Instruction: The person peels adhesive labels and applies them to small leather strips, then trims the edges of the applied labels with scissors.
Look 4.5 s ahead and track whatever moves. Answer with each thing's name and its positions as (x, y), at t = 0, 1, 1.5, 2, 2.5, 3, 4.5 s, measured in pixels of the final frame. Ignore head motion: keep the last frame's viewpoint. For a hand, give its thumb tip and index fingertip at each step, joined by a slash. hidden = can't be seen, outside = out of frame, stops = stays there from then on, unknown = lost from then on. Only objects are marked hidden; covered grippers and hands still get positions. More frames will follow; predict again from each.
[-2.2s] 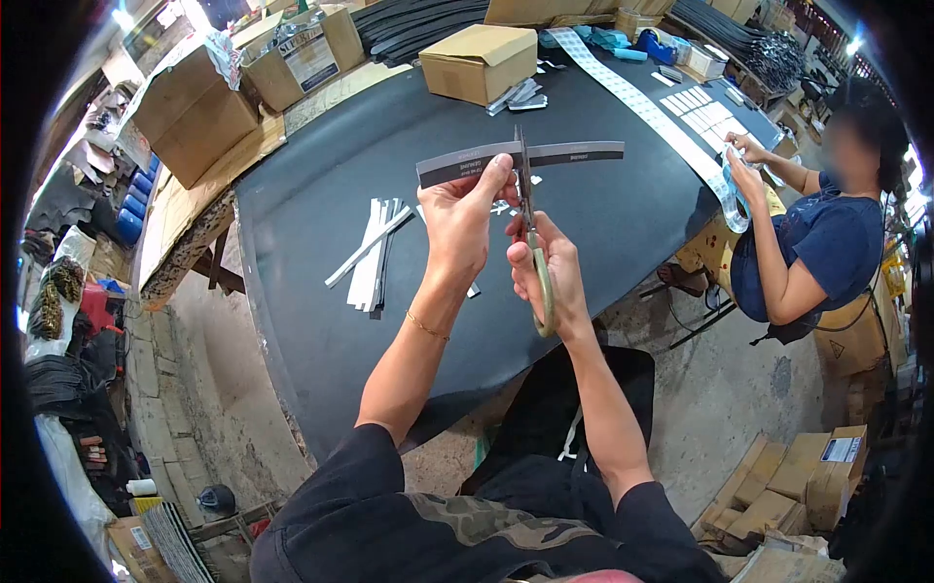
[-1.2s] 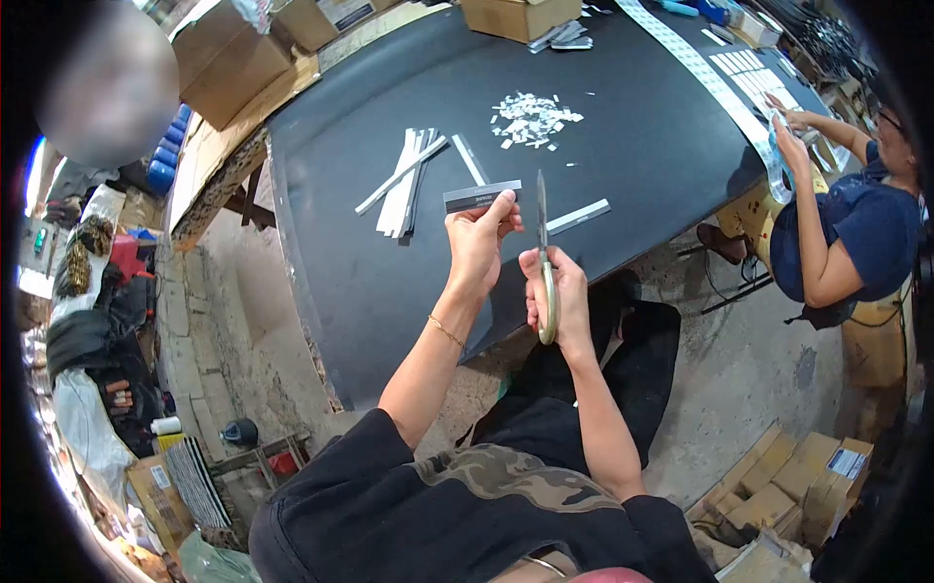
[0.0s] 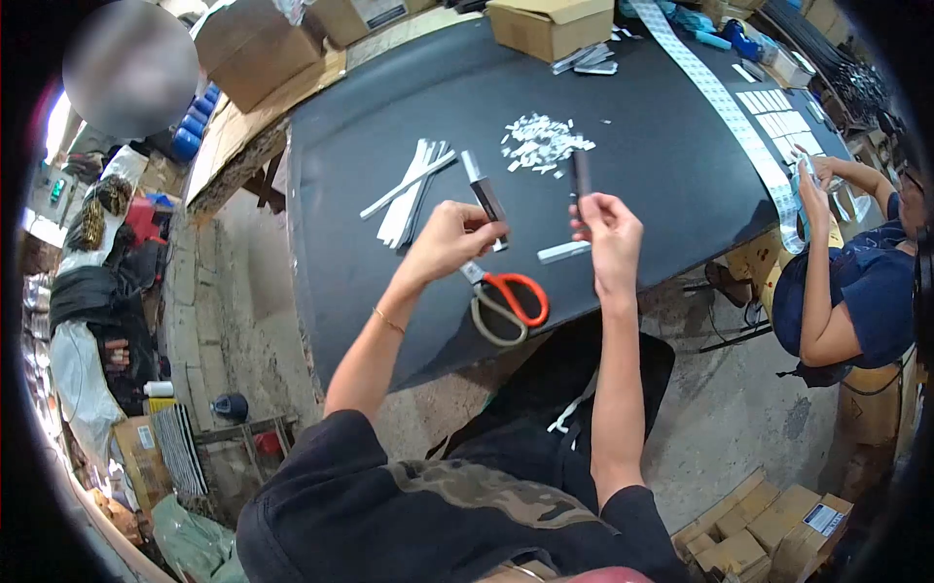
short black and grey label strip: (581, 184) (616, 213) (619, 184) (620, 177) (624, 176) (630, 180) (523, 218)
black and grey label strip: (565, 251) (565, 251) (565, 251) (565, 251) hidden hidden (474, 169)
left hand: (503, 227)/(497, 239) (592, 38)/(581, 35) (535, 447)/(526, 447) (589, 243)/(603, 217) (586, 249)/(601, 237) (592, 246)/(601, 234) (445, 174)/(441, 169)
right hand: (587, 198)/(580, 199) (634, 203)/(633, 209) (632, 203)/(632, 204) (634, 199)/(632, 199) (633, 198)/(631, 200) (635, 197)/(634, 198) (518, 186)/(517, 170)

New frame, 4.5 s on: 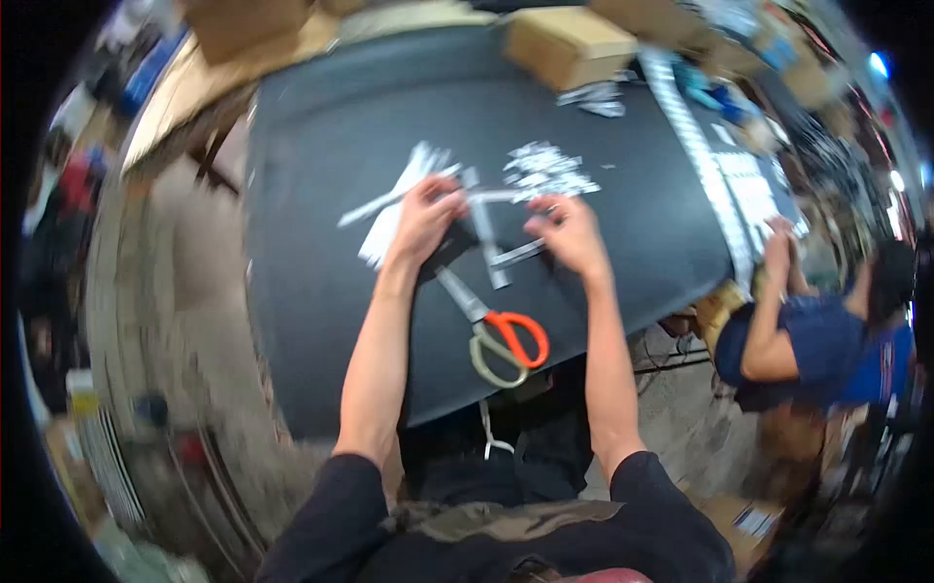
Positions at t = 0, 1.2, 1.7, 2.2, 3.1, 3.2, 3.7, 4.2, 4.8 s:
black and grey label strip: (489, 197) (459, 209) (455, 213) (456, 216) (484, 186) (481, 183) (488, 175) stops
left hand: (460, 197)/(454, 190) (454, 187)/(460, 186) (451, 187)/(460, 188) (454, 188)/(462, 190) (463, 211)/(455, 225) (459, 197)/(456, 217) (472, 193)/(476, 198) stops
right hand: (534, 225)/(535, 207) (467, 178)/(463, 167) (465, 179)/(458, 170) (465, 185)/(458, 174) (498, 160)/(497, 149) (502, 155)/(502, 146) (508, 152)/(509, 144) (516, 150)/(523, 149) (523, 146)/(534, 150)

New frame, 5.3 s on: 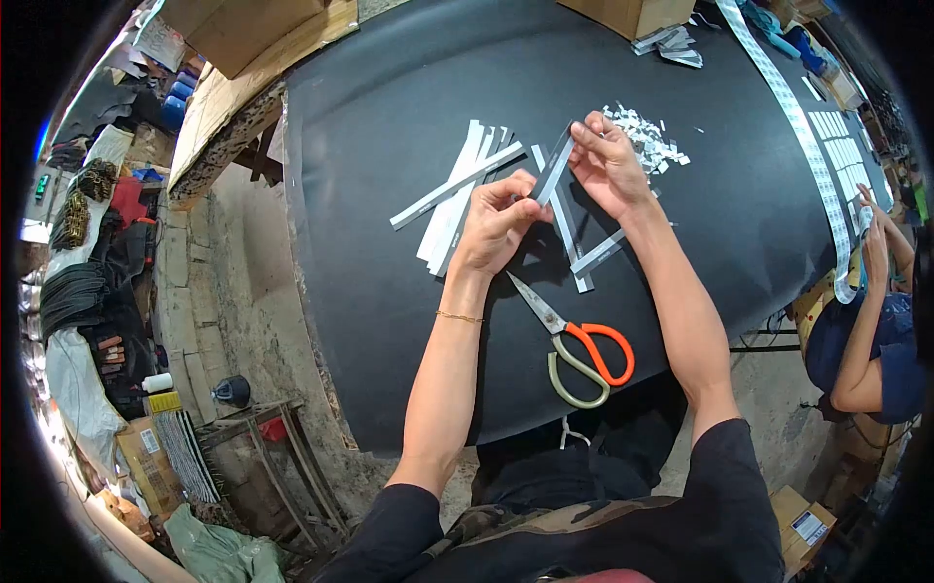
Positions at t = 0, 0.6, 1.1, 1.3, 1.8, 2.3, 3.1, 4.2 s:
black and grey label strip: (555, 165) (524, 207) (530, 216) (528, 216) (531, 212) (528, 209) (527, 208) (539, 185)
left hand: (537, 203)/(535, 197) (517, 174)/(539, 175) (522, 184)/(533, 178) (521, 183)/(530, 178) (531, 181)/(531, 176) (527, 182)/(530, 174) (528, 179)/(530, 173) (532, 186)/(542, 186)
right hand: (580, 126)/(597, 132) (541, 166)/(537, 154) (534, 174)/(527, 168) (536, 168)/(527, 157) (537, 166)/(527, 158) (542, 165)/(529, 155) (534, 170)/(519, 159) (605, 264)/(586, 238)

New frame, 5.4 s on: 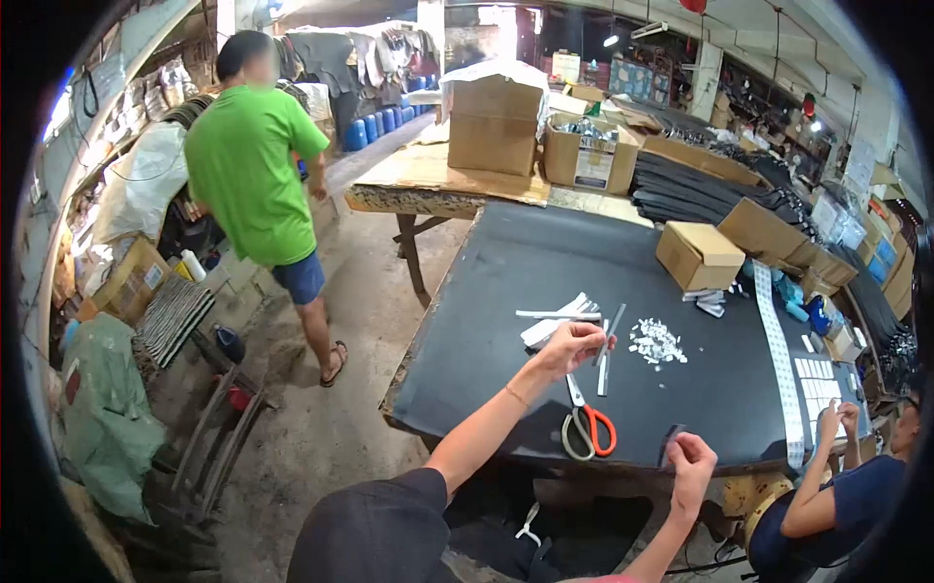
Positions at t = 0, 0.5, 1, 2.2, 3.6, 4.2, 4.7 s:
short black and grey label strip: (670, 445) (657, 486) (634, 474) (623, 483) stops
black and grey label strip: (609, 334) (649, 472) (635, 465) (623, 476) stops
left hand: (602, 336)/(606, 338) (642, 472)/(647, 476) (627, 470)/(630, 470) (615, 477)/(612, 481) stops
right hand: (671, 443)/(674, 439) (667, 489)/(669, 484) (642, 477)/(646, 472) (627, 483)/(629, 476) (620, 480)/(618, 477) stops

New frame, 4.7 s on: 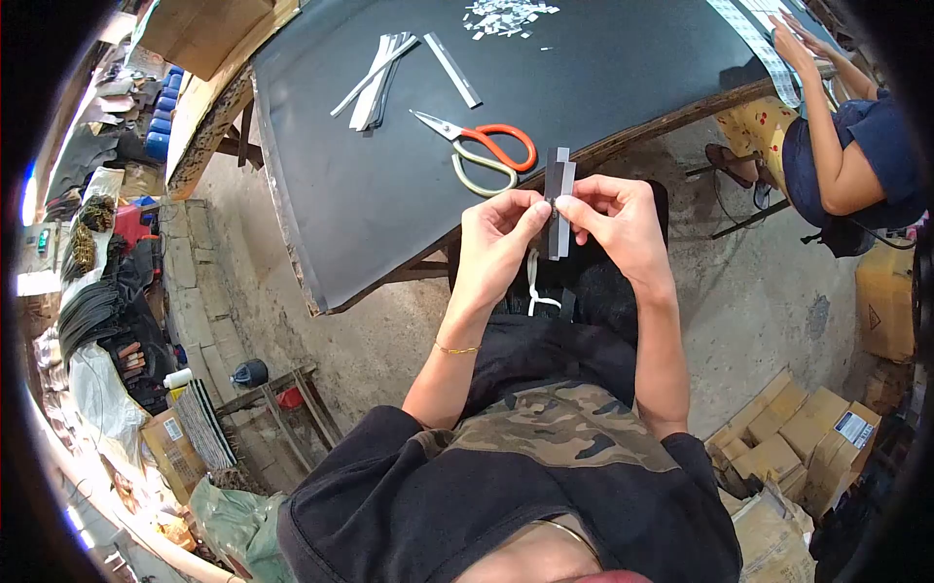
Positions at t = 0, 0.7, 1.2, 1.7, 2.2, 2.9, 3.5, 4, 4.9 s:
short black and grey label strip: (563, 208) (563, 205) (537, 211) (530, 210) (521, 204) (527, 185) (533, 184) stops
black and grey label strip: (555, 197) (556, 205) (535, 198) (528, 196) (518, 192) (527, 172) (531, 172) (534, 172) (539, 169)
left hand: (546, 208)/(548, 209) (547, 225)/(549, 229) (504, 210)/(507, 213) (492, 202)/(491, 206) (483, 198)/(482, 208) (495, 179)/(499, 171) (491, 185)/(488, 166) (495, 182)/(492, 164) (513, 175)/(513, 169)
right hand: (562, 203)/(557, 196) (559, 200)/(565, 196) (565, 199)/(571, 174) (560, 196)/(566, 179) (551, 192)/(558, 178) (558, 175)/(566, 161) (563, 175)/(571, 163) unknown

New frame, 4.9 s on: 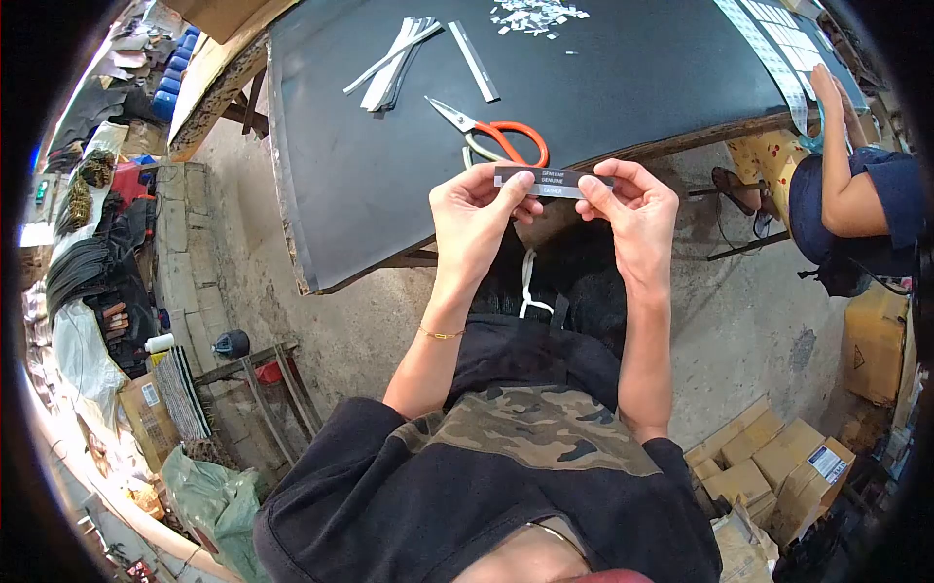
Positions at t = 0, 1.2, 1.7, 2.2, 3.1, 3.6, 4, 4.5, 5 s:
short black and grey label strip: (550, 187) (544, 185) (540, 187) (496, 171) (438, 162) (463, 162) (472, 164) stops
black and grey label strip: (553, 173) (548, 171) (543, 174) (496, 161) (435, 150) (461, 148) (471, 150) stops
left hand: (528, 176)/(527, 170) (547, 181)/(552, 185) (549, 184)/(553, 189) (525, 174)/(531, 176) (410, 160)/(410, 141) (432, 185)/(422, 158) (436, 181)/(434, 163) (442, 172)/(410, 126) (412, 139)/(458, 157)
right hand: (586, 180)/(592, 170) (582, 178)/(589, 166) (604, 179)/(605, 150) (539, 168)/(537, 140) (481, 156)/(481, 136) (509, 157)/(508, 138) (519, 160)/(518, 141) stops

